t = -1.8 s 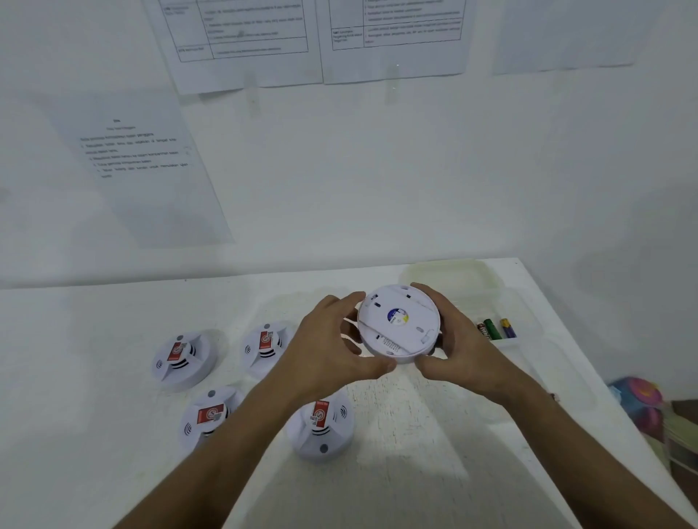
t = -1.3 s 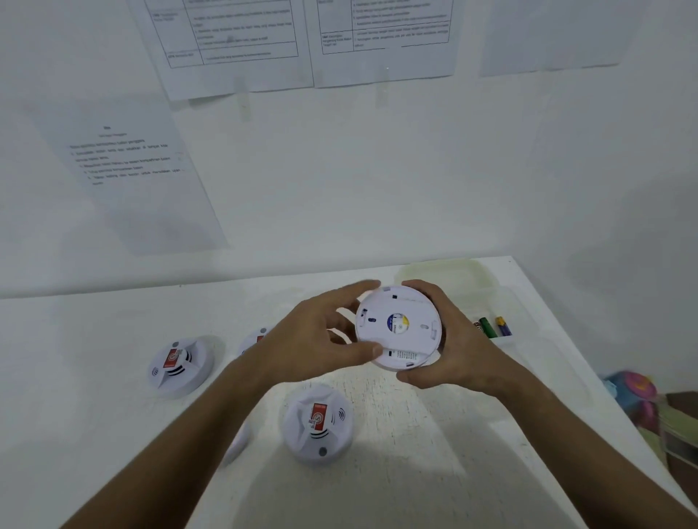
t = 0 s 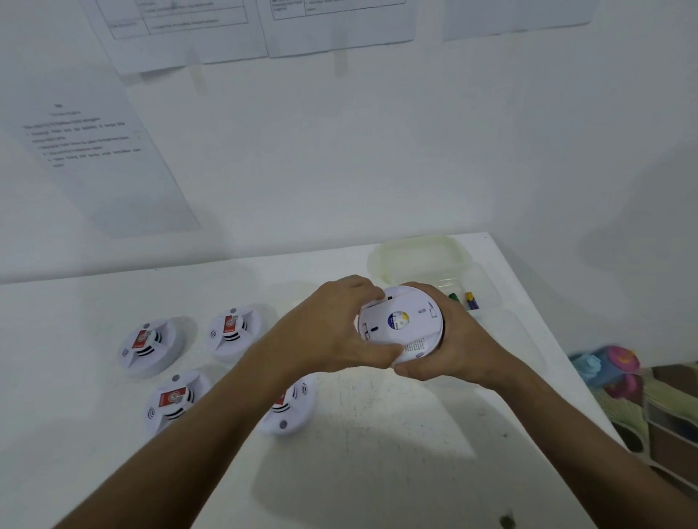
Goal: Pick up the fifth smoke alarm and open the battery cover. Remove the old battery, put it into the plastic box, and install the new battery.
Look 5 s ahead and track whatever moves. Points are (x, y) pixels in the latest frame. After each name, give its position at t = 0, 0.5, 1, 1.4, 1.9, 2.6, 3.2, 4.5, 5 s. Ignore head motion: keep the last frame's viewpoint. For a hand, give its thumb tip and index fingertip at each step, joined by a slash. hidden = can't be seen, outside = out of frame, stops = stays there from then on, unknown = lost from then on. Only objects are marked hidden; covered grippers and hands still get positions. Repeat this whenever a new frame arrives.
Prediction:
round white smoke alarm: (401, 324) (463, 329) (481, 341) (463, 334) (464, 328) (469, 333) (472, 325) (505, 297) (531, 298)
white battery cover plate: (399, 320) (401, 315) (380, 391) (379, 398) stops
blue and yellow AA battery: hidden (436, 333) (456, 344) (439, 337) (441, 331) (448, 340) (451, 328) hidden (444, 300)
blue and yellow AA battery: hidden (447, 329) (468, 341) (450, 335) (452, 330) (459, 337) (459, 326) (493, 297) (517, 295)
left hand: (404, 353)/(389, 305) (427, 354)/(395, 323) (398, 414)/(366, 395) (448, 345)/(443, 298) (451, 355)/(441, 319) (453, 352)/(449, 324) (459, 321)/(467, 290) (470, 281)/(470, 287) (435, 281)/(438, 290)
right hand: (393, 364)/(390, 292) (461, 376)/(450, 302) (492, 393)/(471, 313) (468, 382)/(455, 298) (463, 368)/(453, 297) (470, 369)/(452, 300) (468, 361)/(454, 297) (494, 331)/(493, 275) (520, 338)/(526, 274)

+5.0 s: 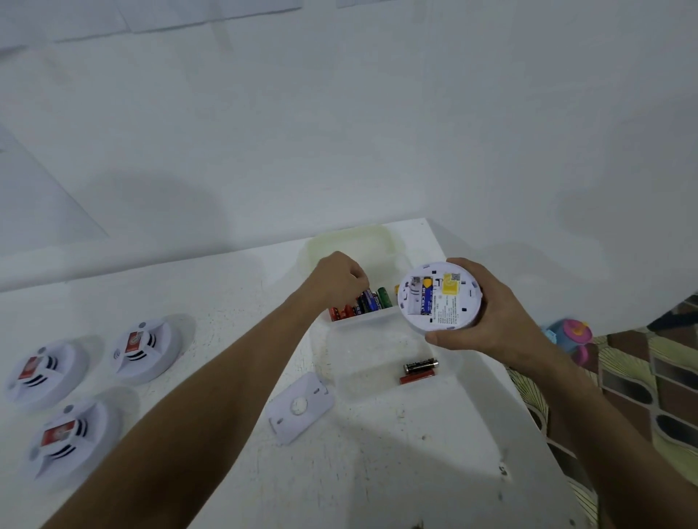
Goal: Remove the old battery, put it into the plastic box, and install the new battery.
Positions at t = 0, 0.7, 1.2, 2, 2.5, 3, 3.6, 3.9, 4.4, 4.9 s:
round white smoke alarm: (440, 298) (421, 299) (413, 304) (431, 302) (463, 308) (485, 335) (521, 373) (493, 360) (482, 348) (484, 344)
blue and yellow AA battery: (426, 296) (409, 299) (403, 304) (399, 279) (376, 298) hidden hidden hidden hidden hidden
black AA battery: (421, 365) (421, 365) (421, 365) (421, 365) (421, 365) (421, 365) (422, 354) (454, 306) (469, 340) (471, 344)
left hand: (357, 280)/(363, 288) (408, 317)/(405, 279) (406, 328)/(406, 285) (398, 256)/(383, 254) (380, 277)/(372, 287) (422, 340)/(417, 329) (426, 356)/(436, 334) (450, 309)/(457, 295) (484, 371)/(471, 301) (467, 389)/(468, 306)
right hand: (428, 342)/(436, 272) (415, 344)/(419, 270) (402, 346)/(410, 273) (416, 344)/(427, 273) (449, 355)/(462, 276) (467, 386)/(482, 304) (501, 426)/(520, 338) (472, 412)/(490, 327) (460, 392)/(477, 309) (466, 382)/(473, 304)

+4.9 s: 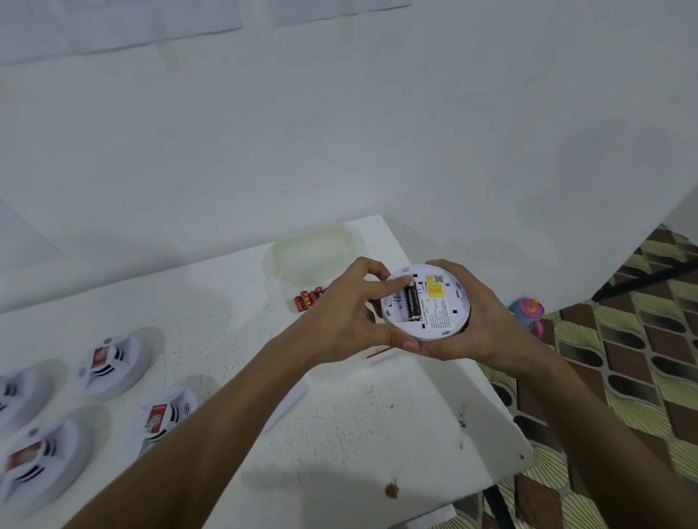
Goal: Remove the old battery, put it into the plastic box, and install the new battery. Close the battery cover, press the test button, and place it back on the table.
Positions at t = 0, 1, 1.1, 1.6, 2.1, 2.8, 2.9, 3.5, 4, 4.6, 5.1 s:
round white smoke alarm: (425, 302) (466, 310) (463, 310) (411, 304) (330, 315) (299, 335) (311, 333) (336, 339) (308, 342) stops
white battery cover plate: (288, 402) (288, 402) (288, 402) (288, 402) (288, 402) (288, 402) (288, 402) (268, 377) (311, 338) stops
black AA battery: (412, 301) (453, 305) (449, 306) (395, 299) (312, 318) (276, 341) (289, 338) (318, 345) hidden hidden hidden
red AA battery: (378, 352) (376, 342) (378, 334) (376, 289) (305, 318) (274, 342) (287, 339) (313, 347) hidden hidden hidden
left hand: (414, 341)/(412, 274) (385, 337)/(393, 328) (383, 331)/(392, 329) (376, 292)/(379, 281) (316, 333)/(285, 271) (249, 341)/(243, 329) (274, 381)/(249, 347) (271, 404)/(248, 378) (311, 366)/(297, 315) (311, 357)/(300, 324) (312, 359)/(302, 309)
right hand: (413, 335)/(415, 271) (462, 364)/(459, 283) (459, 365)/(456, 284) (405, 350)/(399, 272) (332, 366)/(316, 286) (306, 390)/(285, 303) (318, 389)/(296, 304) (345, 395)/(323, 310) (314, 398)/(289, 311) (314, 397)/(292, 311) (311, 397)/(295, 308)

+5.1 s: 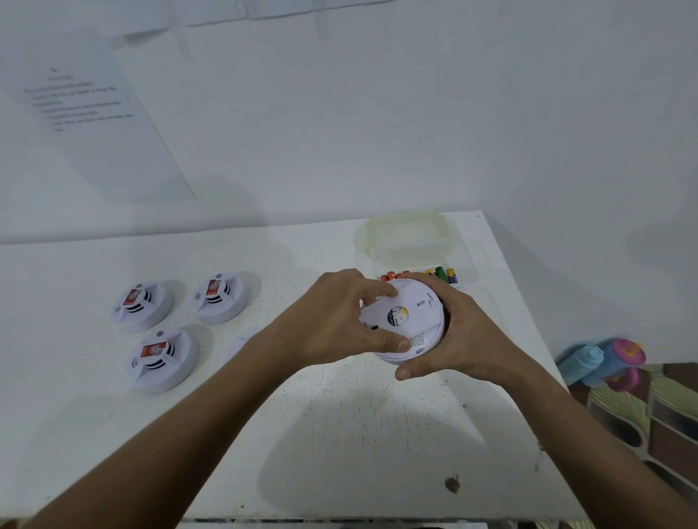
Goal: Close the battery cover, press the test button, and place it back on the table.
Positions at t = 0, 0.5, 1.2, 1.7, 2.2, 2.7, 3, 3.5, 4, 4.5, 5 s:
round white smoke alarm: (402, 321) (403, 325) (404, 321) (407, 303) (388, 308) (372, 316) (331, 315) (259, 298) (251, 298) (280, 284) (282, 288)
white battery cover plate: (399, 315) (401, 321) (403, 316) (408, 297) hidden hidden hidden hidden hidden hidden hidden
left hand: (409, 336)/(403, 287) (399, 348)/(411, 300) (390, 347)/(402, 295) (384, 333)/(385, 272) (370, 333)/(366, 265) (367, 360)/(361, 274) (331, 359)/(328, 277) (255, 335)/(267, 270) (243, 335)/(263, 265) (267, 320)/(278, 255) (270, 320)/(284, 260)
right hand: (396, 372)/(394, 284) (401, 371)/(393, 289) (404, 366)/(395, 283) (409, 352)/(400, 272) (386, 355)/(376, 269) (378, 370)/(362, 273) (342, 371)/(323, 278) (263, 347)/(252, 264) (251, 344)/(245, 268) (278, 328)/(284, 253) (279, 328)/(291, 256)

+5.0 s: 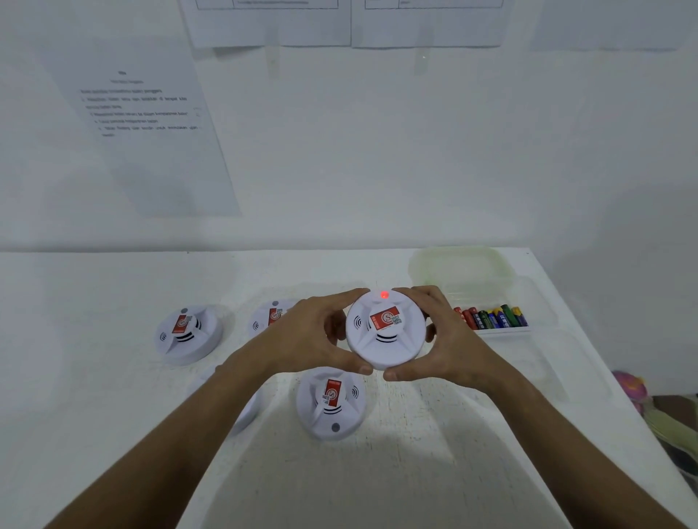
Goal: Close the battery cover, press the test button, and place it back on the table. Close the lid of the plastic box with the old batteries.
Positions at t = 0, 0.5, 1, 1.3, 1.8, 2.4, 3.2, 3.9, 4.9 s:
round white smoke alarm: (385, 328) (384, 324) (381, 317) (381, 315) (380, 315) (371, 323) stops
large translucent green-rimmed lid: (461, 270) (461, 270) (461, 270) (461, 270) (461, 270) (461, 270) (461, 270) (463, 265) (541, 364)
left hand: (374, 364)/(384, 297) (373, 357)/(377, 288) (369, 350)/(372, 282) (369, 347)/(372, 279) (369, 345)/(373, 284) (364, 351)/(369, 303) (373, 306)/(363, 271) (449, 268)/(417, 248) (512, 363)/(478, 338)
right hand: (387, 374)/(387, 293) (385, 370)/(387, 289) (379, 362)/(388, 285) (378, 359)/(387, 283) (379, 354)/(386, 286) (368, 358)/(379, 302) (399, 320)/(415, 268) (491, 265)/(496, 243) (592, 379)/(609, 323)

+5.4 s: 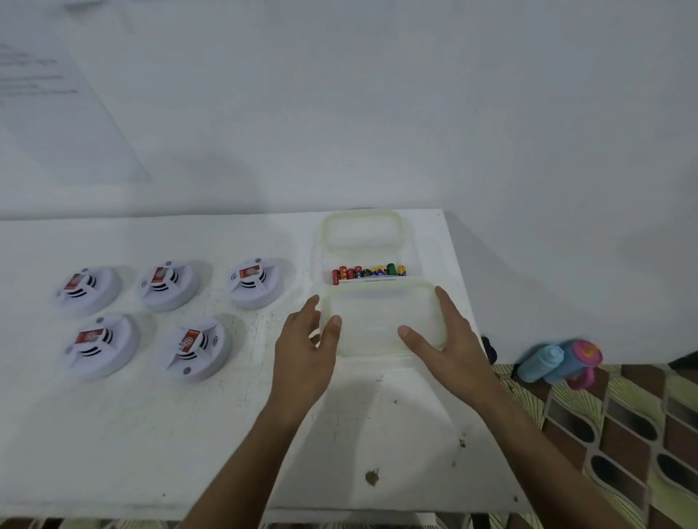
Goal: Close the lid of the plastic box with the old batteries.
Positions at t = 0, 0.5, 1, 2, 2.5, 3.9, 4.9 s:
large translucent green-rimmed lid: (383, 319) (381, 343) (379, 342) (385, 335) (385, 338) (388, 342) (393, 357)
clear plastic box: (383, 335) (383, 335) (383, 335) (385, 342) (383, 346) (386, 347) (393, 361)
left hand: (335, 315)/(316, 290) (342, 338)/(315, 302) (385, 389)/(308, 300) (339, 318)/(313, 277) (351, 334)/(329, 284) (378, 396)/(336, 292) (413, 410)/(374, 327)
right hand: (401, 325)/(436, 283) (407, 344)/(445, 291) (389, 384)/(441, 308) (447, 297)/(441, 275) (418, 338)/(438, 284) (419, 362)/(447, 297) (400, 378)/(413, 320)

